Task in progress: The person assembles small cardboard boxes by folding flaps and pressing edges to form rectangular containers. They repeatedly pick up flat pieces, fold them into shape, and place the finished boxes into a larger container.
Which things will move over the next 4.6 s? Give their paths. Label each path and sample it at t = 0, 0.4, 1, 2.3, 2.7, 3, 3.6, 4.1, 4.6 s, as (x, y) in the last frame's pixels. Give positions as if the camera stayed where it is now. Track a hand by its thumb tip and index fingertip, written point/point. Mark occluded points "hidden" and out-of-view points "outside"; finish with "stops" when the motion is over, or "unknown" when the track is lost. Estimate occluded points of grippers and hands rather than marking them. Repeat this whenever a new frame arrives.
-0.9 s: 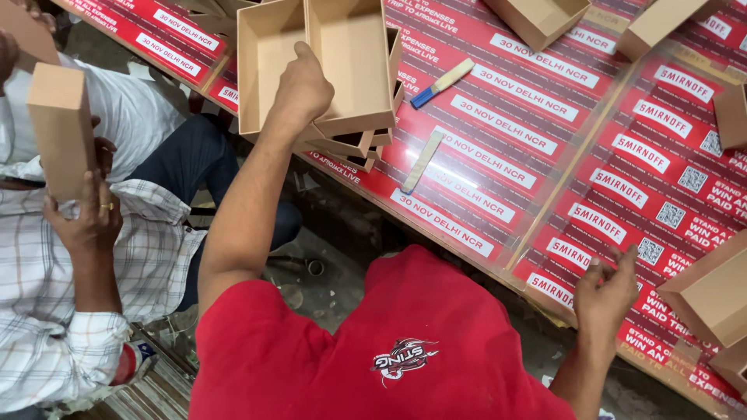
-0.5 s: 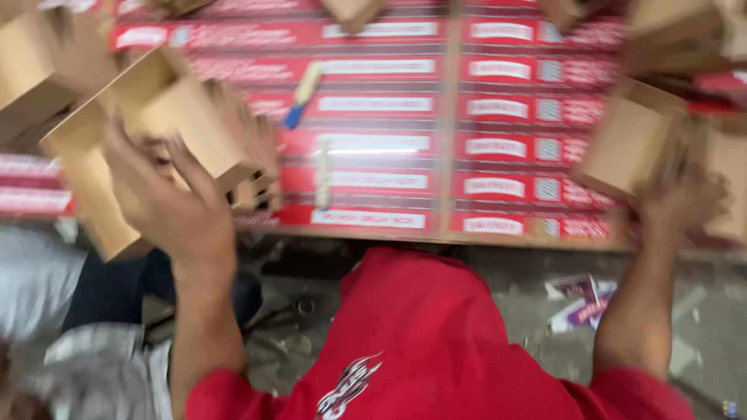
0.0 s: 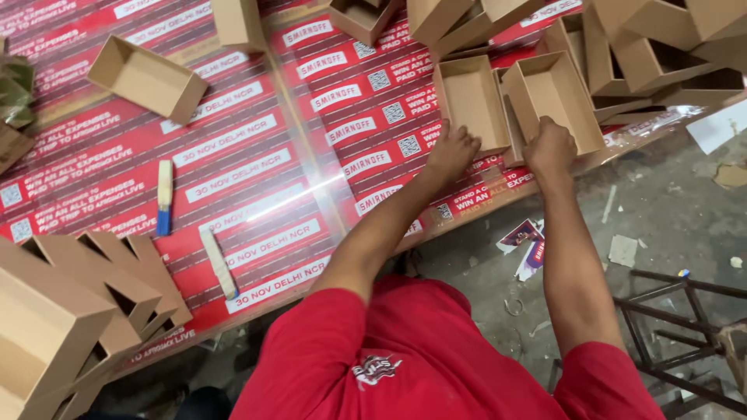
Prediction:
open brown cardboard box: (473, 103) (312, 164) (266, 202) outside outside outside stops
open brown cardboard box: (553, 105) (411, 137) (311, 179) outside (5, 318) outside stops
open brown cardboard box: hidden (480, 152) (480, 152) (480, 152) (480, 152) (511, 108) (410, 205) (260, 206) (239, 223)
open brown cardboard box: (446, 18) (446, 18) (446, 18) (446, 18) (446, 18) (446, 18) outside (258, 207) (253, 209)
left hand: (476, 166)/(479, 137) (320, 231)/(325, 228) (273, 263)/(276, 255) outside outside (13, 299)/outside (455, 37)/(455, 26) (295, 245)/(299, 241) (293, 246)/(286, 233)
right hand: (530, 133)/(537, 127) (396, 175)/(399, 166) (284, 211)/(289, 199) (418, 169)/(424, 144) (469, 145)/(475, 125) (509, 122)/(521, 123) (428, 236)/(425, 228) (302, 215)/(310, 214) (294, 220)/(302, 211)

